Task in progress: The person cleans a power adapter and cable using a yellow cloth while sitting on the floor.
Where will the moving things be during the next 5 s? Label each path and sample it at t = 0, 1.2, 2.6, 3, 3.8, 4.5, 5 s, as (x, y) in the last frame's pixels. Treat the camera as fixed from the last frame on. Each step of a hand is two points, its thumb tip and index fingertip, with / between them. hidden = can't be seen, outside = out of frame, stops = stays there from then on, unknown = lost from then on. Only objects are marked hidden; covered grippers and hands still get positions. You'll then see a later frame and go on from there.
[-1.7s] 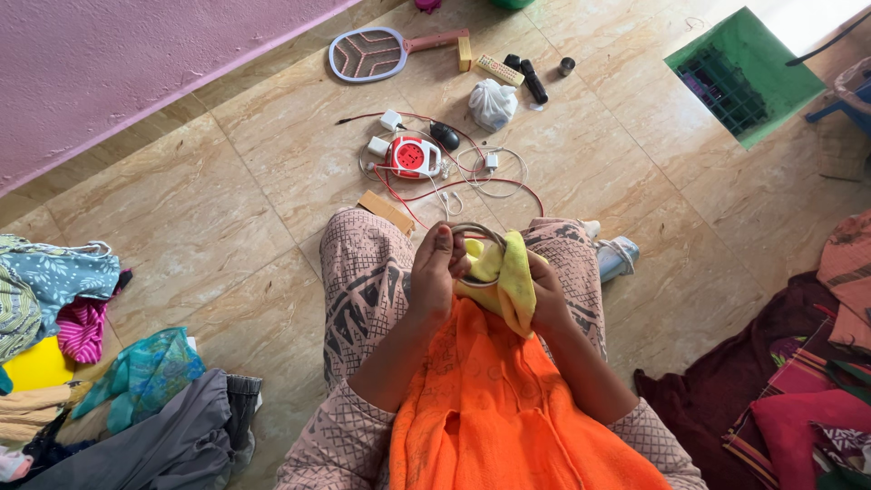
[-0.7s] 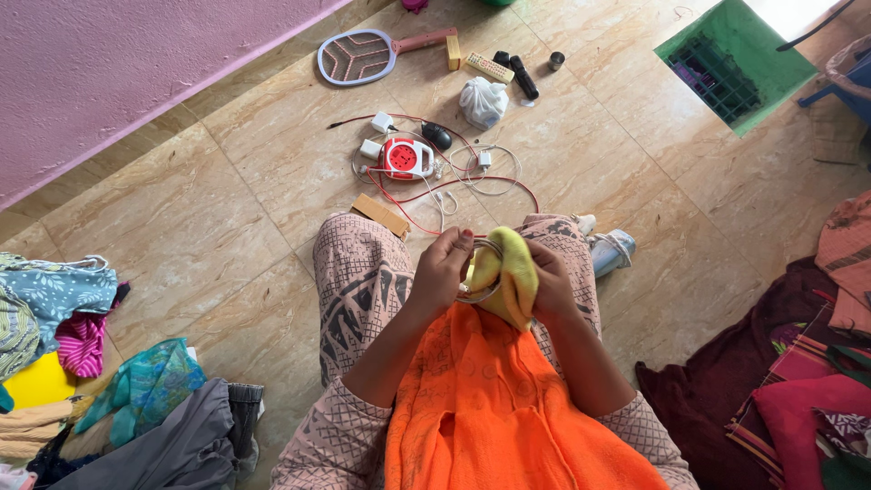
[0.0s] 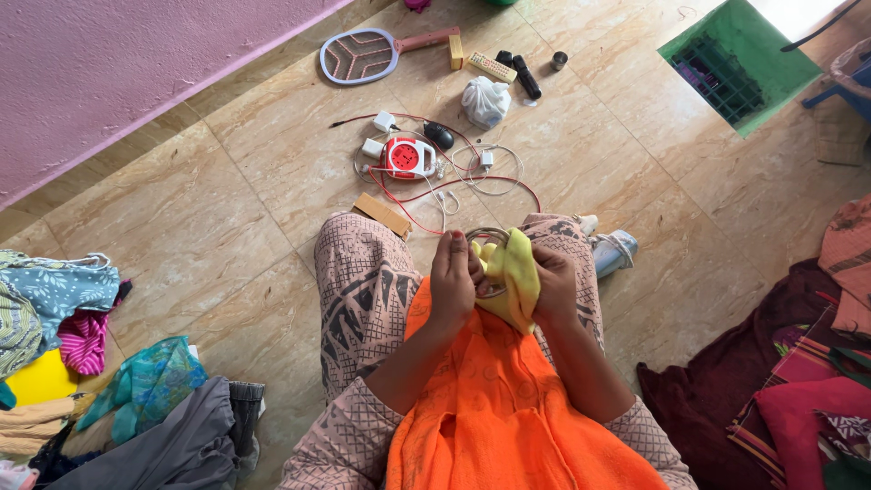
yellow cloth: (512, 279) (502, 283) (527, 304) (514, 309) (531, 256) (436, 208) (467, 253)
coiled grey cable: (486, 263) (468, 249) (617, 333) (591, 313) (591, 313) hidden hidden
left hand: (457, 233)/(468, 253) (428, 234)/(443, 248) (622, 352)/(610, 303) (587, 357)/(591, 346) (551, 209)/(564, 185) (393, 188)/(383, 166) (395, 210)/(388, 196)
right hand: (519, 250)/(509, 244) (516, 257)/(506, 258) (664, 348)/(649, 350) (625, 353)/(616, 358) (547, 254)/(537, 238) (485, 197)/(483, 198) (485, 222)/(487, 228)

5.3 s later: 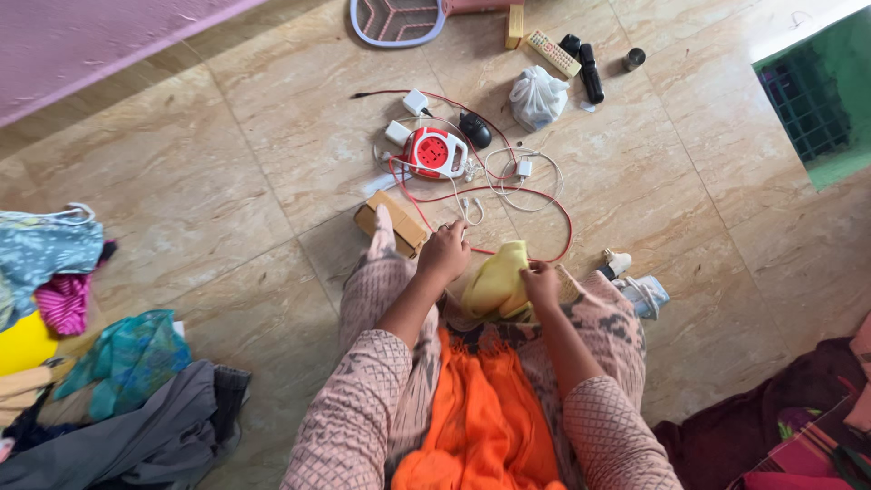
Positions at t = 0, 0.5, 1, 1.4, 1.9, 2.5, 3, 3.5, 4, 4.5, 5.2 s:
yellow cloth: (498, 283) (463, 296) (453, 285) (465, 285) (504, 252) (611, 330) (572, 285) (585, 344) (546, 334) (544, 377) (571, 389)
white power cord with two-pin plug: (448, 180) (448, 180) (434, 200) (433, 207) (498, 224) (593, 238) (552, 236) (556, 263) (576, 282) (551, 278) (583, 290)
left hand: (466, 242)/(463, 226) (447, 225)/(428, 201) (442, 234)/(419, 195) (455, 221)/(443, 188) (490, 234)/(489, 216) (493, 265)/(492, 251) (502, 287)/(535, 246) (548, 368)/(570, 295) (570, 404)/(597, 329) (554, 418)/(564, 315) (573, 409)/(565, 354)
right hand: (521, 262)/(527, 262) (480, 272)/(476, 258) (445, 239)/(436, 218) (467, 252)/(453, 230) (532, 266)/(518, 244) (701, 325)/(710, 293) (649, 300)/(625, 285) (640, 356)/(616, 328) (572, 359)/(564, 314) (568, 347)/(556, 322) (592, 365)/(579, 344)

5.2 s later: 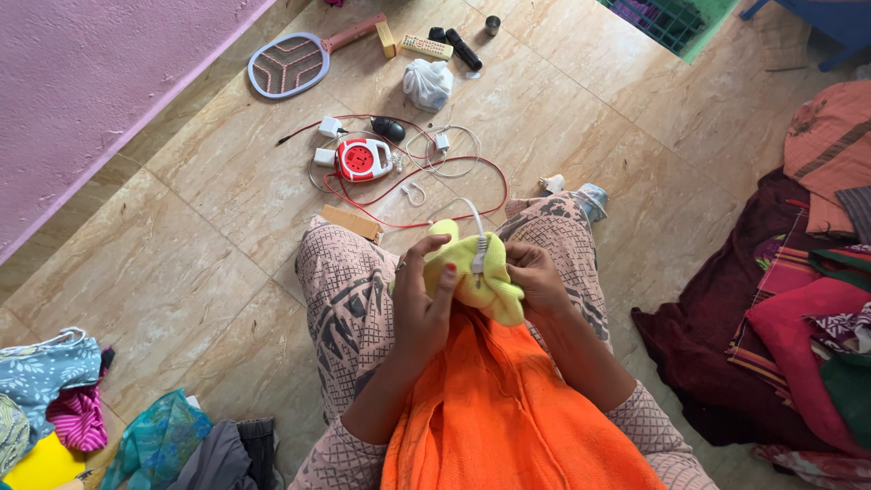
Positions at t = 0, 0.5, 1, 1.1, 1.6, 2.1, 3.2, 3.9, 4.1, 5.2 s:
yellow cloth: (476, 275) (479, 281) (478, 291) (478, 292) (479, 275) (482, 286) (469, 289) (475, 271) (485, 278) (460, 252)
white power cord with two-pin plug: (471, 212) (443, 232) (446, 226) (448, 226) (435, 227) (430, 225) (426, 223) (461, 218) (470, 226) (488, 220)
left hand: (451, 265)/(445, 241) (460, 257)/(467, 253) (472, 265)/(474, 256) (475, 267)/(479, 260) (474, 257)/(469, 251) (459, 252)/(462, 244) (451, 248)/(452, 242) (465, 289)/(456, 233) (453, 284)/(444, 232) (462, 268)/(455, 253)
right hand: (499, 261)/(485, 252) (500, 262)/(483, 254) (499, 268)/(476, 258) (502, 278)/(478, 263) (493, 270)/(493, 261) (504, 259)/(484, 255) (484, 263)/(469, 266) (489, 261)/(475, 253) (504, 244)/(489, 244) (491, 260)/(483, 243)

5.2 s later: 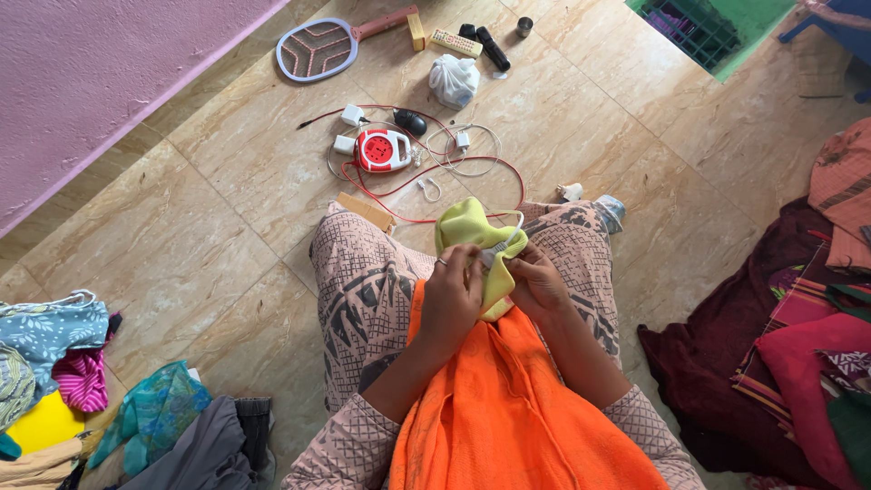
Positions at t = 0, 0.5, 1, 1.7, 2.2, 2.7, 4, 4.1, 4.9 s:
yellow cloth: (479, 248) (469, 253) (485, 247) (493, 244) (493, 240) (509, 232) (518, 211) (520, 211) (492, 225)
white power cord with two-pin plug: (512, 218) (502, 228) (514, 223) (525, 226) (536, 208) (515, 235) (521, 223) (521, 226) (533, 197)
left hand: (482, 263)/(477, 248) (489, 270)/(482, 263) (495, 269)/(487, 266) (465, 256)/(457, 235) (498, 259)/(488, 253) (475, 271)/(468, 269) (493, 267)/(475, 265) (496, 263)/(479, 261) (521, 250)/(491, 239)
right hand: (510, 258)/(503, 241) (505, 257)/(496, 247) (530, 245)/(519, 236) (535, 229)/(526, 224) (525, 233)/(516, 228) (562, 207)/(553, 201) (567, 194)/(560, 188) (569, 197)/(561, 191) (528, 211)/(520, 207)

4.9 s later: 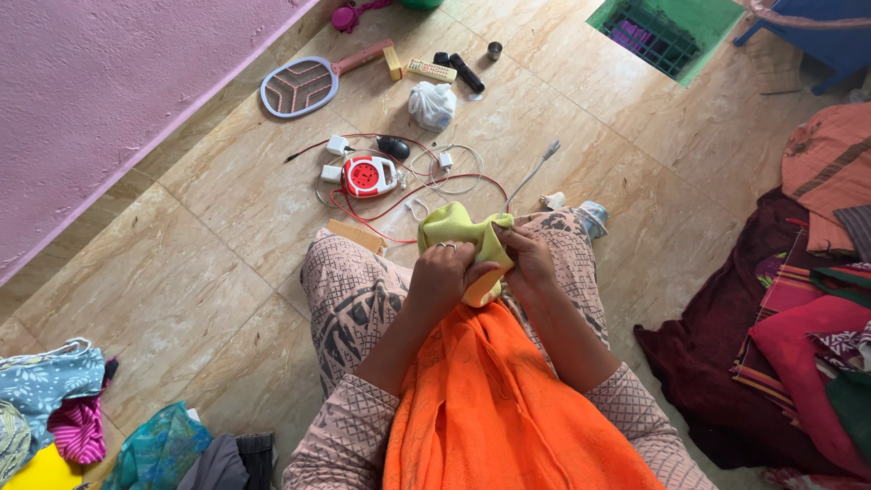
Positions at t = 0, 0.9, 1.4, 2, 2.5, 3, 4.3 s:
yellow cloth: (470, 245) (472, 242) (484, 237) (477, 245) (496, 249) (479, 253) (482, 265)
white power cord with two-pin plug: (505, 215) (495, 238) (492, 259) (499, 241) (484, 243) (487, 266) (487, 268)
left hand: (497, 266)/(468, 259) (497, 266)/(478, 265) (491, 277)/(481, 281) (491, 256)/(499, 256) (471, 263)/(481, 270) (478, 277)/(485, 273) (488, 276)/(486, 272)
right hand: (503, 229)/(495, 225) (511, 230)/(503, 226) (522, 220)/(515, 215) (546, 219)/(520, 220) (548, 238)/(525, 225) (519, 242)/(507, 232) (509, 236)/(499, 241)

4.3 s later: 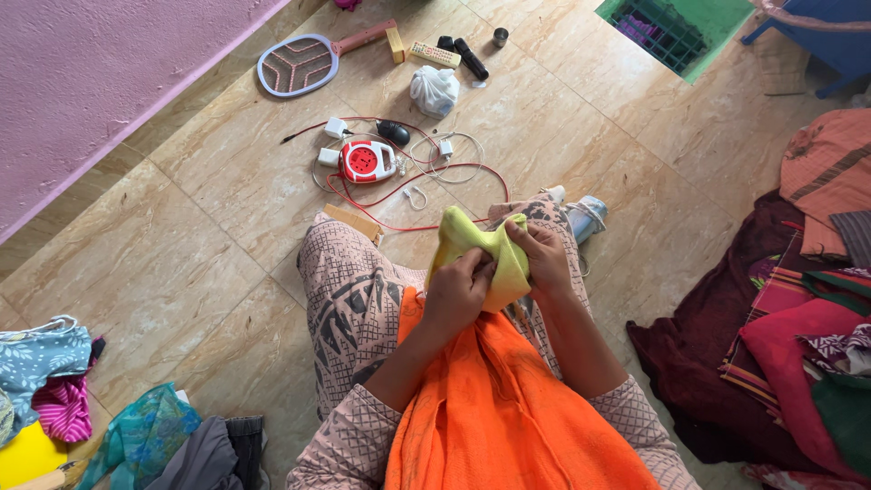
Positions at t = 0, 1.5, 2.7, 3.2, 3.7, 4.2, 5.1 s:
yellow cloth: (485, 253) (482, 251) (443, 279) (452, 259) (467, 181) (479, 202) (517, 168)
white power cord with two-pin plug: (490, 256) (471, 242) (415, 216) (400, 209) (474, 221) (521, 201) (601, 237)
left hand: (492, 264)/(489, 261) (468, 250)/(462, 249) (407, 210)/(415, 212) (382, 187)/(397, 186) (483, 229)/(484, 226) (515, 207)/(505, 196) (522, 183)/(503, 148)
right hand: (514, 224)/(503, 230) (494, 239)/(496, 227) (438, 259)/(432, 244) (474, 251)/(475, 233) (483, 219)/(476, 208) (525, 203)/(521, 191) (626, 244)/(626, 239)

